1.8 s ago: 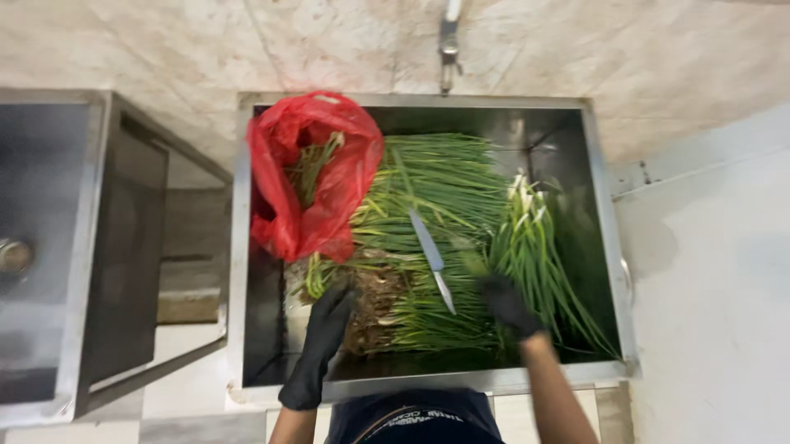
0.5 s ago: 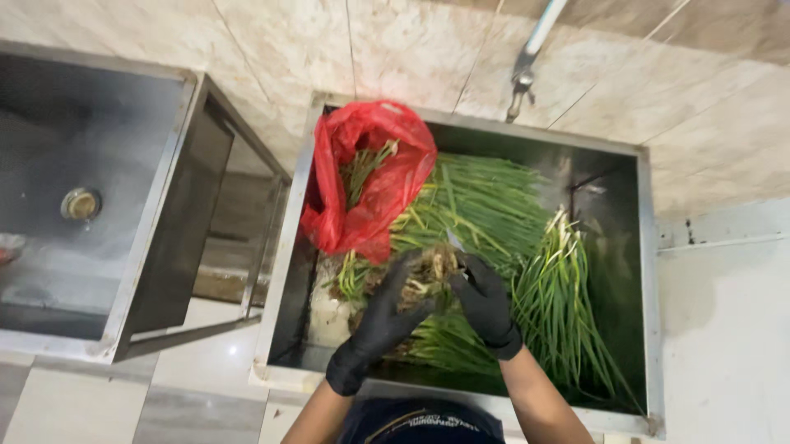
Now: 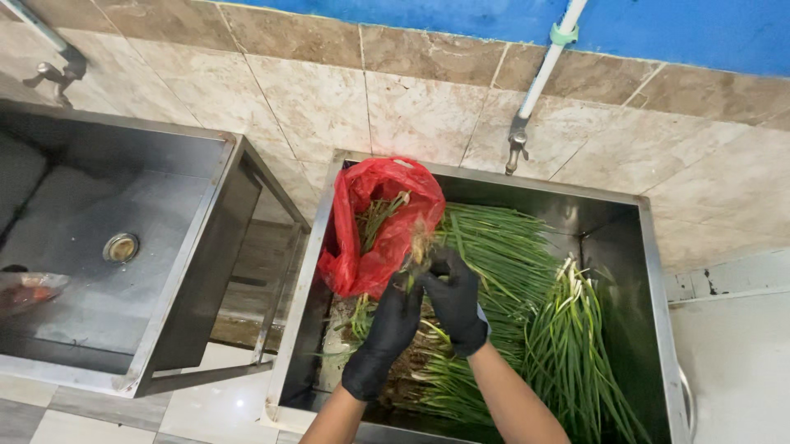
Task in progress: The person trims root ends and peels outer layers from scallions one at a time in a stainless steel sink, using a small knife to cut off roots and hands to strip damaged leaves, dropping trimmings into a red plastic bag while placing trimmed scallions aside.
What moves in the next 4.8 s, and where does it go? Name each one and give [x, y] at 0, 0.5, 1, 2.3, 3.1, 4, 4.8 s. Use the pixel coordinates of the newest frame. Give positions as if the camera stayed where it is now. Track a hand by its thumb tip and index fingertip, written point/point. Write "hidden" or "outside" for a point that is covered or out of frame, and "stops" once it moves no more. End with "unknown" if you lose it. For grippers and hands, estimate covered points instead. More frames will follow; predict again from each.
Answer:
small kitchen knife: [483, 319] [483, 319] [487, 323] [380, 273] [401, 271] [380, 266] [461, 303]
small bunch of scallions: [416, 269] [384, 310] [367, 338] [354, 317] [347, 308] [369, 315] [384, 307]
left hand: [416, 290]/[417, 274] [393, 316]/[394, 300] [374, 318]/[370, 293] [394, 295]/[392, 283] [381, 293]/[371, 281] [378, 288]/[387, 285] [385, 265]/[404, 258]
right hand: [416, 271]/[426, 257] [491, 238]/[488, 240] [482, 356]/[492, 352] [412, 297]/[417, 289] [430, 294]/[440, 297] [417, 288]/[424, 289] [443, 301]/[446, 293]

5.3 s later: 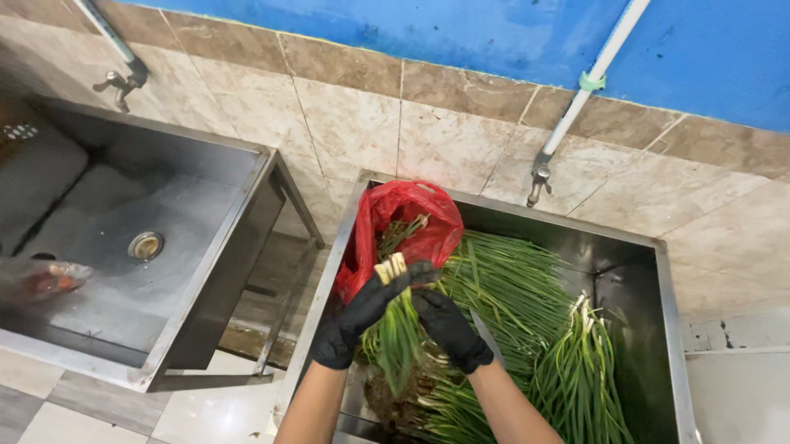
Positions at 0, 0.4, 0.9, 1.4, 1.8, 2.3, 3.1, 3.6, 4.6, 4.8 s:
small bunch of scallions: [396, 314] [376, 311] [367, 304] [398, 300] [378, 301] [363, 319] [399, 327] [433, 320] [389, 310] [368, 314]
left hand: [405, 276]/[425, 263] [374, 268]/[383, 255] [391, 262]/[397, 247] [419, 254]/[417, 251] [399, 273]/[399, 270] [376, 288]/[375, 291] [399, 292]/[403, 286] [430, 278]/[451, 272] [404, 285]/[404, 281] [377, 280]/[381, 277]
right hand: [413, 299]/[404, 300] [447, 260]/[436, 264] [434, 246]/[420, 226] [423, 271]/[421, 253] [462, 223]/[454, 227] [393, 248]/[390, 248] [434, 275]/[427, 272] [483, 320]/[478, 307] [424, 267]/[424, 265] [454, 214]/[450, 226]

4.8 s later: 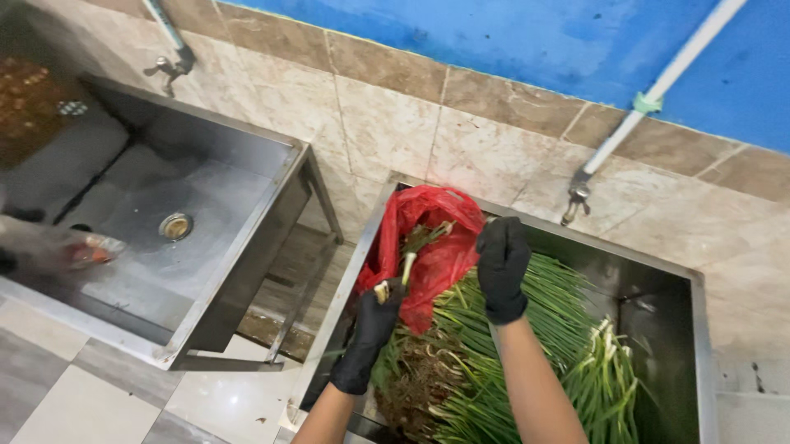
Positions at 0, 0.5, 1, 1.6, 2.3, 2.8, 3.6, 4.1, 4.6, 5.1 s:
small bunch of scallions: [389, 321] [385, 304] [378, 301] [428, 331] [458, 346] [396, 336] [445, 329] [431, 316] [426, 319] [399, 310]
left hand: [401, 287]/[405, 284] [375, 268]/[378, 270] [357, 257]/[361, 257] [438, 299]/[444, 295] [467, 318]/[486, 298] [415, 303]/[434, 282] [457, 299]/[461, 291] [444, 299]/[442, 288] [432, 294]/[436, 288] [403, 280]/[404, 280]
right hand: [487, 228]/[482, 240] [434, 300]/[415, 306] [480, 311]/[449, 317] [466, 340]/[453, 330] [471, 344]/[467, 333] [495, 299]/[490, 300] [486, 282]/[494, 251] [466, 280]/[461, 270] [455, 271]/[454, 277] [422, 253]/[411, 249]

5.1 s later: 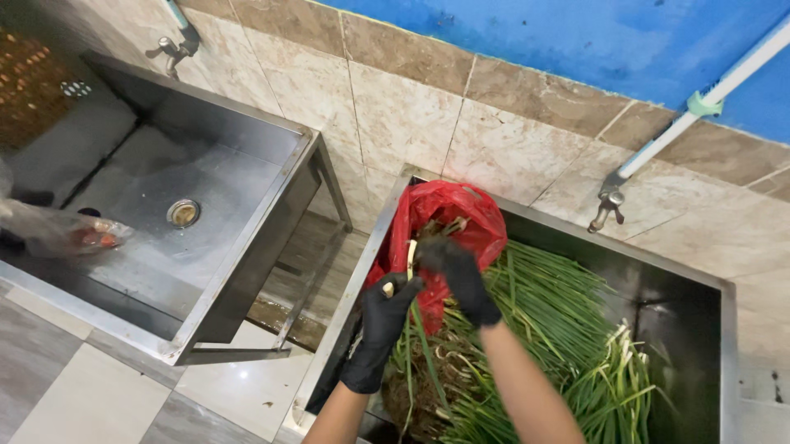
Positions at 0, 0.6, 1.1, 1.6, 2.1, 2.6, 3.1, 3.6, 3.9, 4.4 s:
small bunch of scallions: [410, 314] [412, 321] [414, 326] [409, 326] [407, 329] [403, 320] [402, 311] [400, 305] [396, 301] [379, 312]
left hand: [415, 284]/[416, 283] [418, 285]/[424, 291] [424, 295]/[427, 293] [411, 289]/[421, 296] [395, 284]/[409, 294] [381, 263]/[395, 257] [373, 247]/[388, 244] [371, 243]/[384, 243] [368, 242]/[377, 244] [343, 260]/[354, 268]
right hand: [436, 255]/[424, 250] [436, 233]/[434, 221] [460, 243]/[452, 242] [432, 262]/[426, 248] [447, 240]/[448, 228] [454, 314]/[425, 322] [460, 358]/[445, 351] [456, 353]/[445, 348] [453, 356]/[443, 347] [448, 359]/[437, 334]

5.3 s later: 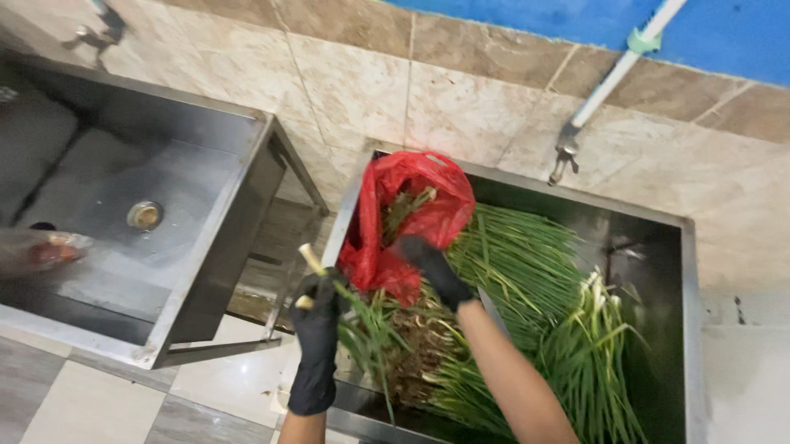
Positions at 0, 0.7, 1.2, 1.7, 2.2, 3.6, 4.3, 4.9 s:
small bunch of scallions: [355, 314] [454, 317] [443, 297] [437, 294] [431, 309] [397, 238] [414, 259] [399, 267]
left hand: [330, 280]/[337, 277] [442, 268]/[470, 265] [447, 286]/[456, 280] [440, 301]/[435, 294] [440, 301]/[441, 280] [386, 209]/[393, 188] [406, 220]/[407, 219] [417, 260]/[417, 257]
right hand: [413, 243]/[398, 237] [486, 351]/[496, 321] [472, 299]/[490, 284] [439, 290]/[446, 284] [458, 277]/[454, 274] [409, 270]/[393, 254] [427, 249]/[428, 242] [560, 162]/[550, 171]

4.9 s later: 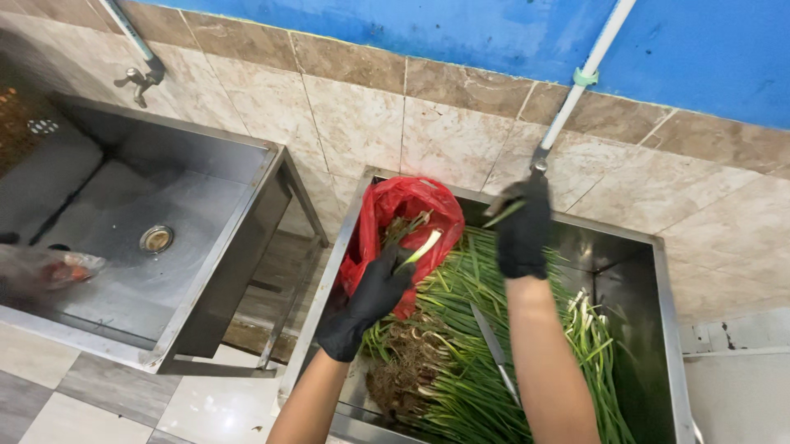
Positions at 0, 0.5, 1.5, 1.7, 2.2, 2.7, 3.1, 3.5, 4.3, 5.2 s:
small bunch of scallions: [395, 274] [408, 265] [367, 316] [369, 312] [367, 304] [358, 327] [398, 309] [387, 341] [433, 279] [492, 286]
left hand: [411, 267]/[411, 265] [399, 242]/[407, 238] [364, 291]/[373, 289] [366, 295]/[371, 282] [372, 305]/[377, 295] [360, 316]/[364, 303] [394, 324]/[395, 300] [390, 327]/[397, 321] [395, 235]/[391, 216] [465, 236]/[469, 223]
right hand: [531, 180]/[523, 187] [415, 289]/[422, 271] [393, 276]/[397, 269] [369, 291]/[373, 286] [433, 250]/[428, 254] [417, 239]/[419, 231] [407, 294]/[407, 293] [443, 264]/[438, 273] [509, 305]/[464, 322] [557, 392]/[545, 373]

